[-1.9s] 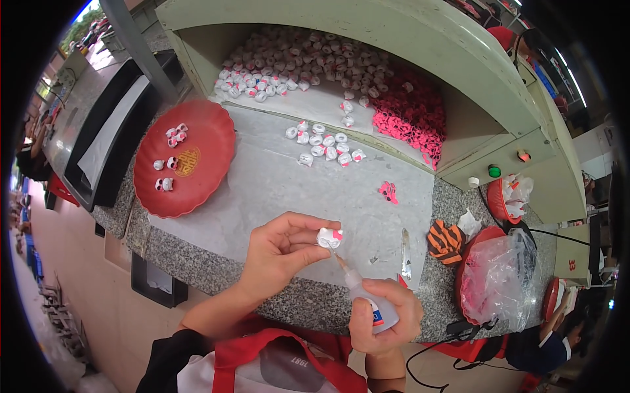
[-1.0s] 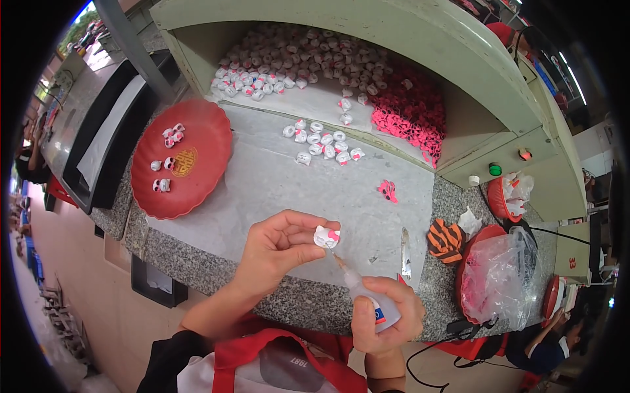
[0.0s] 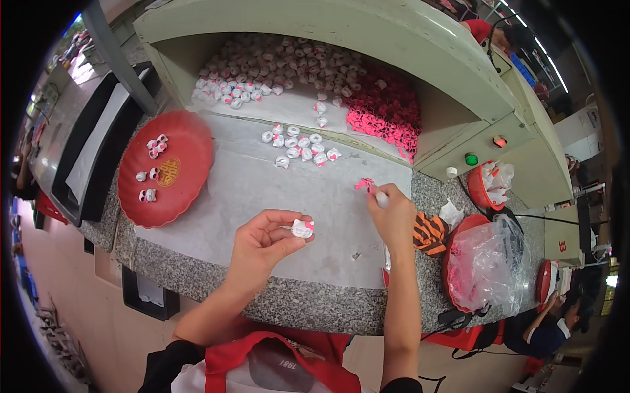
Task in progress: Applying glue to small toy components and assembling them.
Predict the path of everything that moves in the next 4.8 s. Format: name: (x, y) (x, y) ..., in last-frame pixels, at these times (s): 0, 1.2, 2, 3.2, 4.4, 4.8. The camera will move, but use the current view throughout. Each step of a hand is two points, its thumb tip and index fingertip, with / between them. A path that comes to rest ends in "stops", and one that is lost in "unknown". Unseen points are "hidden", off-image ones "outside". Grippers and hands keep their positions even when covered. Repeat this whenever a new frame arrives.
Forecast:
clear glue bottle: (382, 198) (358, 263) (356, 265) (336, 245) (356, 282) (351, 287)
white toy cat head: (303, 229) (320, 243) (324, 248) hidden hidden hidden
white toy cat head: (282, 162) (282, 162) (282, 162) hidden (305, 227) (303, 228)
pink toy sunglasses: (371, 189) hidden (324, 243) hidden hidden hidden
left hand: (300, 242)/(299, 218) (312, 252)/(321, 231) (312, 258)/(314, 229) (271, 168)/(273, 154) (301, 240)/(303, 212) (300, 240)/(303, 213)
right hand: (370, 193)/(378, 190) (330, 253)/(334, 238) (320, 260)/(334, 241) (317, 247)/(330, 226) (341, 279)/(354, 262) (333, 284)/(346, 268)

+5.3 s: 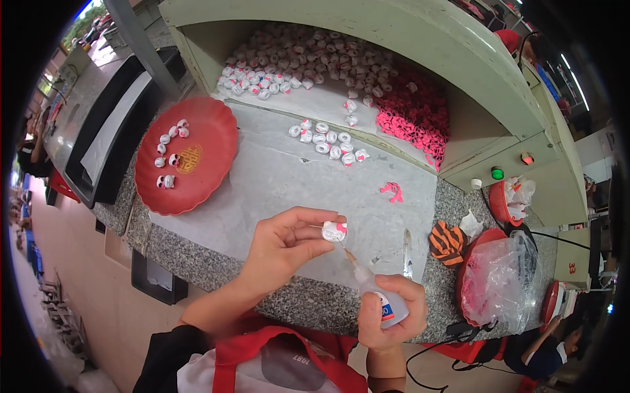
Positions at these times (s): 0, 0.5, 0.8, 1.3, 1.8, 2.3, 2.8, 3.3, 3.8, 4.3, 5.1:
clear glue bottle: (382, 300) (386, 297) (381, 292) (403, 201) (385, 258) (380, 264) (378, 263) (365, 259) (343, 259) (344, 256) (387, 263)
white toy cat head: (335, 231) (333, 230) (336, 230) (331, 230) (346, 233) (346, 238) (341, 233) (324, 243) (306, 231) (311, 233) (192, 130)
pink toy sunglasses: hidden hidden hidden (397, 192) (343, 240) (344, 239) (345, 238) (325, 236) (308, 236) hidden hidden
left hand: (327, 245)/(334, 217) (324, 244)/(329, 215) (327, 244)/(334, 215) (326, 243)/(332, 216) (338, 244)/(344, 219) (336, 245)/(348, 224) (333, 236)/(339, 216) (314, 256)/(312, 234) (294, 240)/(299, 214) (302, 241)/(308, 223) (293, 144)/(295, 128)
right hand: (365, 295)/(380, 280) (369, 290)/(385, 275) (369, 286)/(381, 270) (401, 200)/(408, 197) (355, 246)/(361, 241) (351, 250)/(358, 237) (353, 250)/(360, 235) (332, 254)/(342, 237) (311, 245)/(329, 232) (316, 243)/(330, 221) (361, 260)/(384, 235)

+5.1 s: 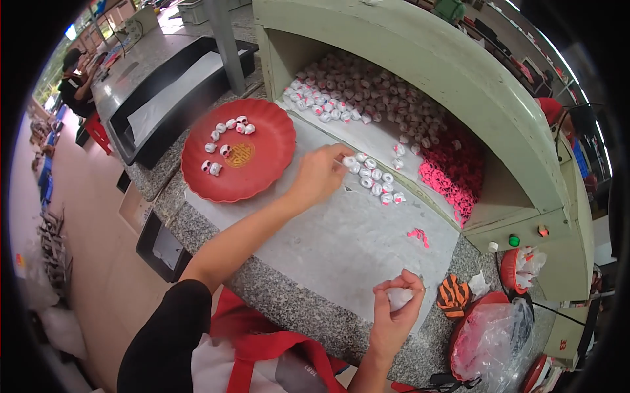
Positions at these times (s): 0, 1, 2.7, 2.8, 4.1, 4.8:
clear glue bottle: (399, 297) (385, 319) (433, 241) (429, 236) (428, 280) (420, 277)
white toy cat head: hidden (362, 256) (381, 263) (381, 261) (403, 248) (395, 247)
left hand: (339, 169)/(344, 155) (353, 262)/(363, 242) (375, 274)/(382, 255) (378, 271)/(385, 253) (396, 250)/(414, 234) (389, 247)/(402, 231)
right hand: (376, 289)/(402, 270) (374, 309)/(394, 297) (422, 245)/(430, 244) (420, 240)/(428, 240) (401, 260)/(414, 249) (396, 259)/(406, 250)

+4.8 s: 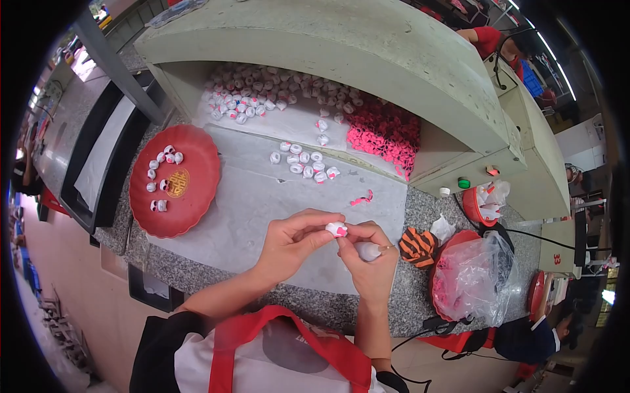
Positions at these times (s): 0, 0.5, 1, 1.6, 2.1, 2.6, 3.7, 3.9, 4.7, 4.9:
clear glue bottle: (369, 252) (374, 253) (342, 236) (356, 247) (370, 291) (367, 288) (373, 290) (367, 289) (385, 222) (366, 249)
white toy cat head: (337, 230) (339, 240) (307, 230) hidden hidden hidden hidden hidden hidden hidden
white toy cat head: (275, 157) (275, 157) (275, 157) (279, 158) (321, 224) (326, 228) (325, 226) (325, 224) stops
pink toy sunglasses: (355, 202) (355, 202) (355, 202) (355, 202) (355, 202) (355, 202) (355, 202) (355, 202) (367, 208) (332, 230)
left hand: (328, 235)/(337, 216) (329, 250)/(333, 231) (300, 240)/(300, 225) (282, 162)/(277, 153) (319, 234)/(320, 208) (321, 237)/(325, 214) (320, 240)/(320, 209) (322, 238)/(323, 208) (323, 230)/(325, 206) (325, 231)/(328, 208)
right hand: (342, 240)/(348, 230) (340, 245)/(354, 230) (310, 234)/(319, 227) (335, 245)/(351, 227) (354, 285)/(375, 269) (352, 279)/(369, 267) (358, 281)/(375, 268) (353, 283)/(366, 267) (368, 214)/(372, 210) (340, 239)/(341, 229)

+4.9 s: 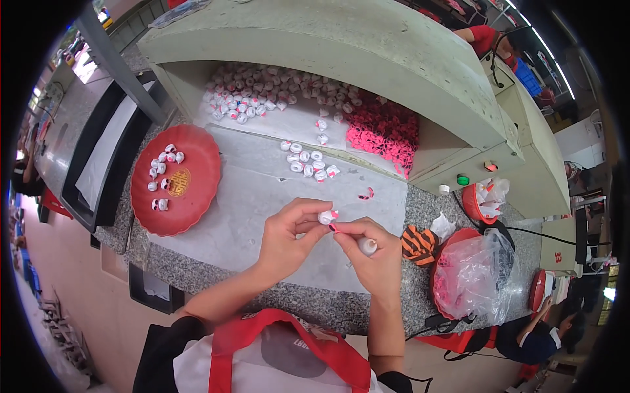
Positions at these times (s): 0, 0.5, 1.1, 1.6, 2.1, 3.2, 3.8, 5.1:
clear glue bottle: (367, 246) (369, 245) (365, 241) (363, 251) (332, 233) (380, 277) (402, 251) (395, 274)
white toy cat head: (328, 217) (334, 225) (330, 220) (323, 239) (218, 188) hidden hidden hidden
left hand: (325, 228)/(328, 205) (323, 233)/(334, 212) (322, 226)/(330, 209) (316, 248)/(321, 227) (219, 197)/(219, 180) (375, 187)/(368, 174) (295, 169)/(301, 156) (335, 233)/(337, 209)
right hand: (341, 236)/(342, 226) (337, 237)/(349, 223) (337, 231)/(343, 225) (330, 246)/(338, 232) (307, 227)/(315, 216) (360, 261)/(361, 257) (384, 244)/(398, 232) (389, 274)/(401, 255)

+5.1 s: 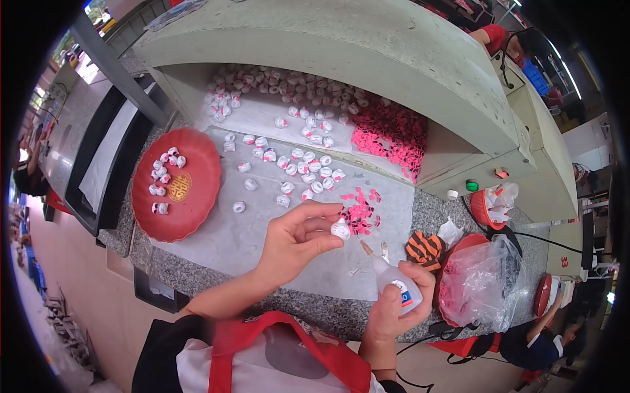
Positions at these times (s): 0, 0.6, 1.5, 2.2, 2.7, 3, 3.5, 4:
clear glue bottle: (398, 288) (380, 293) (381, 297) (383, 296) (347, 233) (380, 242) (383, 256) (375, 261)
white toy cat head: (341, 230) (337, 230) (335, 231) (333, 231) (308, 208) (325, 218) (340, 240) (340, 240)
pink toy sunglasses: hidden hidden hidden hidden hidden (358, 233) (340, 247) hidden
left hand: (337, 243)/(339, 218) (334, 244)/(330, 217) (329, 245)/(328, 218) (327, 245)/(327, 216) (307, 223)/(305, 194) (320, 230)/(321, 204) (331, 253)/(340, 229) (332, 246)/(343, 227)
right hand: (391, 288)/(405, 267) (365, 285)/(385, 268) (364, 292)/(378, 276) (367, 290)/(381, 273) (346, 230)/(351, 226) (361, 234)/(359, 234) (346, 250)/(362, 242) (345, 251)/(353, 237)

